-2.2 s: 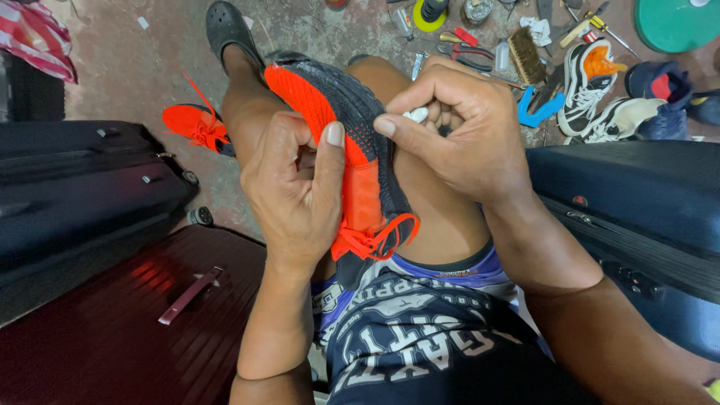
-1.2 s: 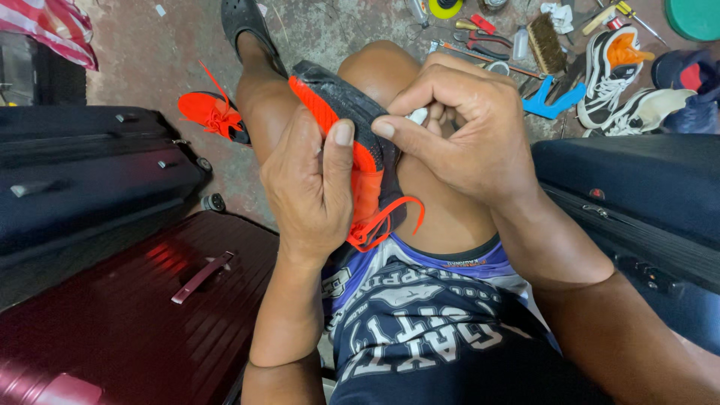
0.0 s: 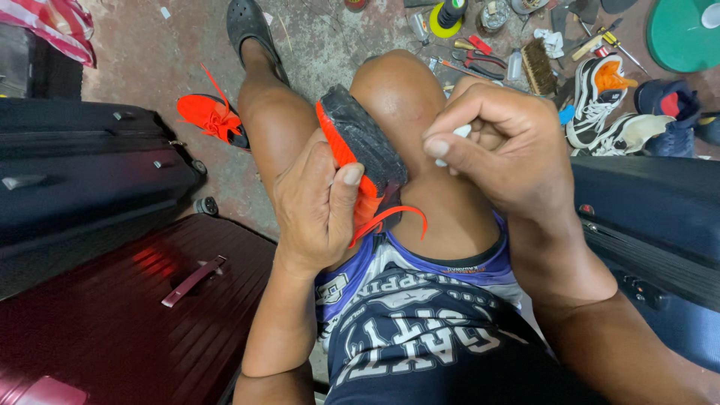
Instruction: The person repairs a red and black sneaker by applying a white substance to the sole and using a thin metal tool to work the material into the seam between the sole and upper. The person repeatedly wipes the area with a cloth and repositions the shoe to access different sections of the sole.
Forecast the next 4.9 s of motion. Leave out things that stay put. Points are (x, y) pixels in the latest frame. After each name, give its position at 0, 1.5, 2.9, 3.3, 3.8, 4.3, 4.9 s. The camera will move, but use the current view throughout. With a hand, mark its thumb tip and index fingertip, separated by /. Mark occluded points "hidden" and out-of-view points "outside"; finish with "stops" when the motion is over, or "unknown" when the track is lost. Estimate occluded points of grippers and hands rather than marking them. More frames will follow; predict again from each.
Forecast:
red and black sneaker: (366, 163) (310, 184) (339, 180) (344, 178) (349, 180) stops
small white cloth wad: (459, 135) (413, 203) (414, 187) (418, 182) (418, 182) (430, 200) (420, 191)
left hand: (346, 167)/(351, 133) (223, 143)/(230, 112) (253, 125)/(284, 112) (267, 122)/(295, 121) (271, 120)/(291, 120) (259, 119)/(269, 128) (258, 124)/(275, 123)
right hand: (431, 144)/(436, 143) (423, 201)/(413, 187) (378, 184)/(375, 157) (379, 168)/(386, 164) (387, 165)/(388, 162) (393, 205)/(391, 166) (392, 188)/(386, 166)

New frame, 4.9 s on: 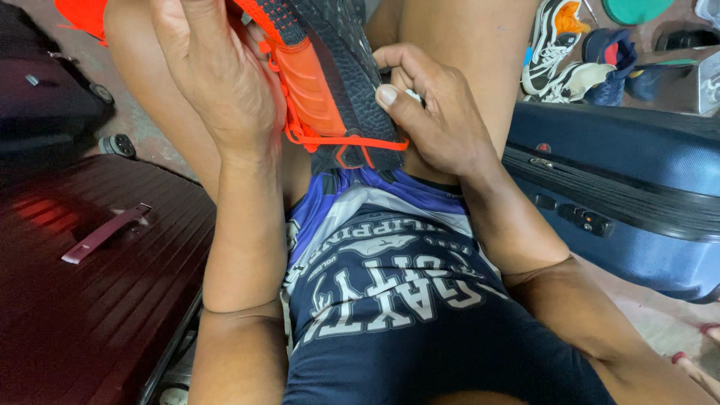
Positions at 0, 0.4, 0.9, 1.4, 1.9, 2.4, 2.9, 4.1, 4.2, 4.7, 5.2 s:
red and black sneaker: (332, 79) (328, 77) (304, 76) (285, 81) (284, 53) (276, 74) (350, 81) (335, 96) (334, 96) (329, 105) (316, 101)
small white cloth wad: (414, 97) (409, 95) (436, 106) (422, 119) (389, 157) (395, 153) (401, 150) (374, 166) (375, 168) hidden hidden
left hand: outside outside outside outside outside (288, 15)/(319, 5) (249, 39)/(263, 25) (278, 96)/(281, 83) (271, 104)/(277, 87) (278, 112)/(274, 80) (279, 90)/(273, 61)
right hand: (383, 90)/(372, 66) (382, 86)/(370, 65) (384, 108)/(384, 84) (371, 114)/(367, 84) (384, 102)/(354, 130) (361, 151)/(333, 139) (386, 117)/(358, 108) (349, 184)/(362, 181) (350, 188)/(358, 182) (345, 199)/(346, 193) (342, 204)/(344, 197)

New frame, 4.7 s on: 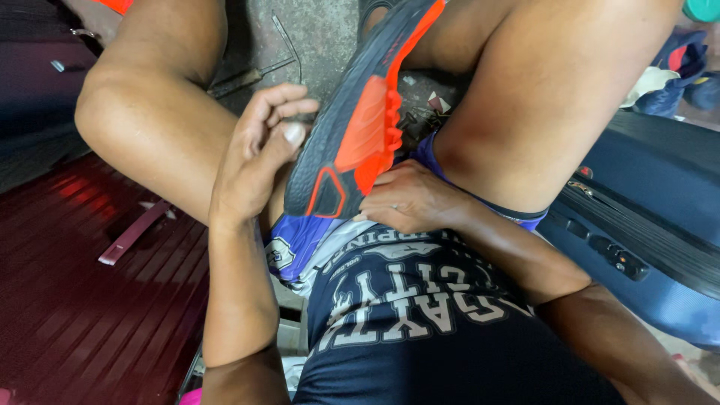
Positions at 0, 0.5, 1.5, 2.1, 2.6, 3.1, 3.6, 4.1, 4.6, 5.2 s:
red and black sneaker: (358, 118) (344, 116) (277, 148) (344, 210) (376, 188) (452, 209) (436, 210) (419, 212) (431, 230) (427, 225)
small white cloth wad: hidden hidden (448, 240) (506, 169) (469, 172) (534, 136) (491, 164) (471, 160) (554, 207) (519, 167)
left hand: (303, 130)/(301, 91) (305, 107)/(301, 71) (218, 167)/(249, 120) (275, 193)/(319, 161) (311, 190)/(331, 106) (463, 136)/(477, 111) (478, 130)/(466, 126) (465, 116)/(451, 126) (471, 170)/(461, 168) (458, 223)/(463, 169)
right hand: (366, 220)/(368, 213) (362, 224)/(364, 215) (411, 260)/(404, 240) (504, 165)/(513, 152) (481, 175)/(477, 165) (541, 155)/(530, 129) (499, 167)/(515, 156) (470, 155)/(480, 157) (565, 220)/(562, 195) (530, 165)/(537, 160)

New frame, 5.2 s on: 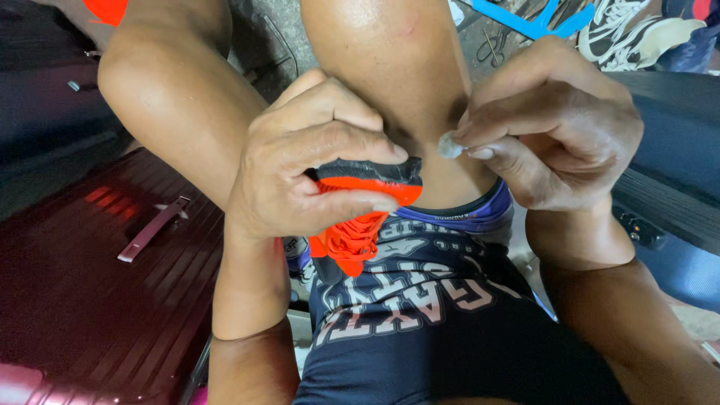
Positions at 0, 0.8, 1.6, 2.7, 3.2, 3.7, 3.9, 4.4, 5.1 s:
red and black sneaker: (358, 214) (356, 199) (355, 190) (360, 189) (360, 192) (364, 189) (371, 187) (368, 189) (379, 182)
small white cloth wad: (451, 145) (444, 121) (402, 151) (406, 130) (404, 129) (435, 150) (447, 125) (407, 154) (459, 138)
left hand: (393, 209)/(390, 152) (397, 171)/(385, 118) (405, 152)/(399, 94) (407, 159)/(396, 101) (404, 160)/(385, 108) (404, 167)/(390, 111) (395, 143)/(385, 118) (391, 112)/(376, 120) (388, 155)/(393, 101)
right hand: (462, 142)/(470, 136) (457, 119)/(461, 108) (405, 134)/(415, 138) (417, 124)/(423, 127) (425, 123)/(433, 121) (441, 146)/(449, 138) (449, 125)/(466, 121) (422, 145)/(416, 138) (500, 118)/(495, 118)

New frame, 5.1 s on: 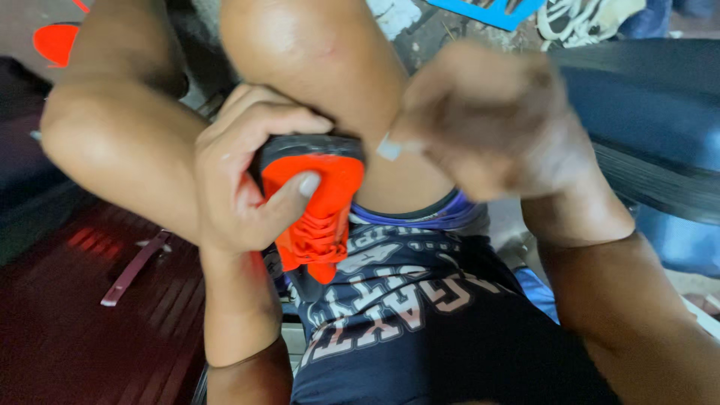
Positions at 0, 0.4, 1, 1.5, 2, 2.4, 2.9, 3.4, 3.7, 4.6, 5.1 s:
red and black sneaker: (313, 202) (286, 206) (210, 206) (223, 155) (235, 160) (248, 193) (254, 187) (268, 170) (260, 166) (260, 185) (235, 182)
small white cloth wad: (389, 147) (466, 15) hidden hidden hidden hidden hidden hidden hidden hidden hidden
thin brownish stick tool: (451, 34) (451, 34) (451, 34) (451, 34) (451, 34) (451, 34) (451, 34) hidden hidden (387, 141) hidden
left hand: (318, 175)/(315, 121) (253, 183)/(239, 138) (123, 187)/(125, 127) (190, 120)/(183, 63) (207, 154)/(194, 115) (205, 176)/(208, 143) (179, 168)/(185, 156) (205, 149)/(209, 142) (198, 158)/(209, 147) (315, 194)/(291, 131) (293, 200)/(197, 192)
right hand: (428, 123)/(419, 124) (463, 15)/(460, 7) (420, 76)/(427, 67) (426, 71)/(429, 67) (440, 40)/(447, 38) (437, 40)/(442, 40) (452, 35)/(459, 33) (459, 26)/(464, 29) (455, 15)/(458, 12) (406, 155)/(371, 160) (339, 160)/(346, 159)

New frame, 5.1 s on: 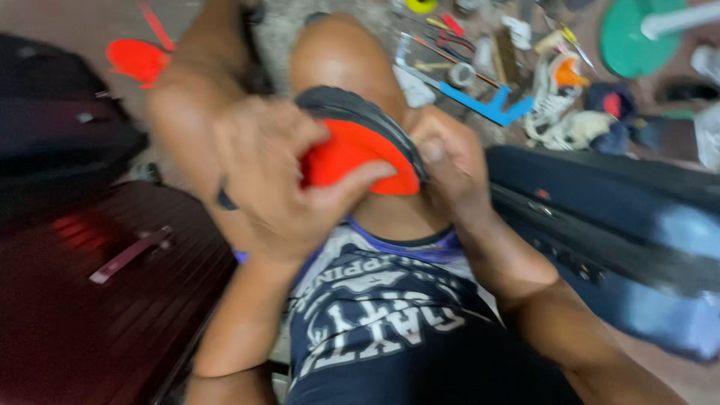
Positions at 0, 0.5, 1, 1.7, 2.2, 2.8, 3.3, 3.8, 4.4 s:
red and black sneaker: (338, 146) (345, 136) (338, 139) (337, 136) (342, 133) (344, 132) (346, 131) (374, 158) (345, 146)
thin brownish stick tool: hidden hidden hidden hidden hidden (429, 134) (427, 136) (441, 144) (440, 148)
left hand: (389, 168)/(326, 133) (388, 182)/(358, 153) (406, 184)/(363, 158) (415, 175)/(398, 167) (404, 172)/(389, 163) (402, 164)/(390, 153) (404, 154)/(375, 132) (405, 174)/(415, 151) (427, 171)/(424, 138)
right hand: (433, 145)/(418, 160) (447, 119)/(435, 141) (442, 124)/(426, 140) (439, 139)/(413, 146) (437, 136)/(419, 151) (422, 148)/(419, 147) (406, 154)/(414, 145) (406, 170)/(431, 154) (408, 168)/(426, 155)

